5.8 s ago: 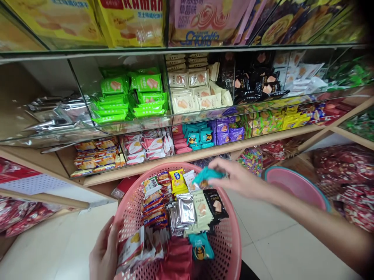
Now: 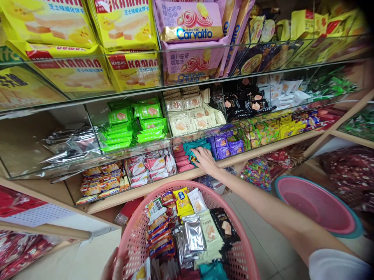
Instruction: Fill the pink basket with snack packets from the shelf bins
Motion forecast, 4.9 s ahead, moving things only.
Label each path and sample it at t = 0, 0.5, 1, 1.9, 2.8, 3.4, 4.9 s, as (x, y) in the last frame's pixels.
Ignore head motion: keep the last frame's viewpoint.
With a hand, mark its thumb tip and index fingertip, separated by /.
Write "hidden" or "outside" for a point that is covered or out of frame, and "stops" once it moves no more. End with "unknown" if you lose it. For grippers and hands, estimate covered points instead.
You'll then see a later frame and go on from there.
pink perforated basket: hidden hidden (188, 253) (187, 260) stops
teal snack packets: (195, 156) (196, 154) (203, 158) outside outside outside outside
right hand: (196, 160)/(191, 150) (194, 159)/(193, 147) (203, 160)/(204, 146) outside outside outside outside/(220, 276)

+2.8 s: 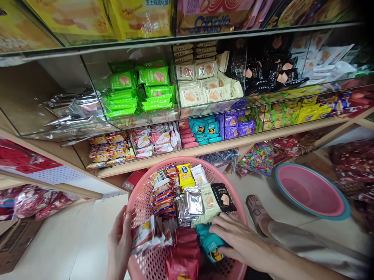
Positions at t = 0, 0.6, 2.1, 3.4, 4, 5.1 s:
pink perforated basket: (186, 221) (186, 221) (187, 221) (188, 210) stops
right hand: (222, 253)/(212, 240) (218, 260)/(210, 247) (217, 247)/(212, 233) (202, 130)/(198, 122) (200, 133)/(194, 122) (197, 130)/(195, 127)

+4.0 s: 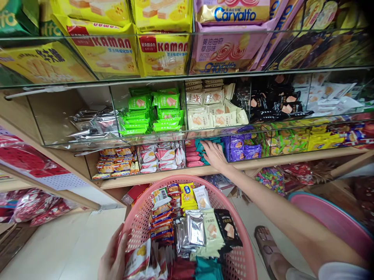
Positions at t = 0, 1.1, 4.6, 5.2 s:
pink perforated basket: (188, 240) (189, 239) hidden (185, 252)
teal snack packets: hidden (206, 152) (219, 167) outside
right hand: (206, 153)/(201, 142) (203, 150)/(202, 146) (226, 167)/(222, 164) outside

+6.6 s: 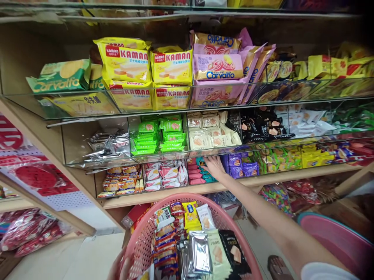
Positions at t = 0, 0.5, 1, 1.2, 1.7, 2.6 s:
pink perforated basket: hidden hidden (193, 261) (193, 271) outside outside
teal snack packets: hidden hidden (206, 167) (210, 171) outside outside
right hand: (203, 164)/(203, 157) (205, 164)/(203, 156) (206, 167)/(204, 163) (212, 175)/(209, 172) outside outside

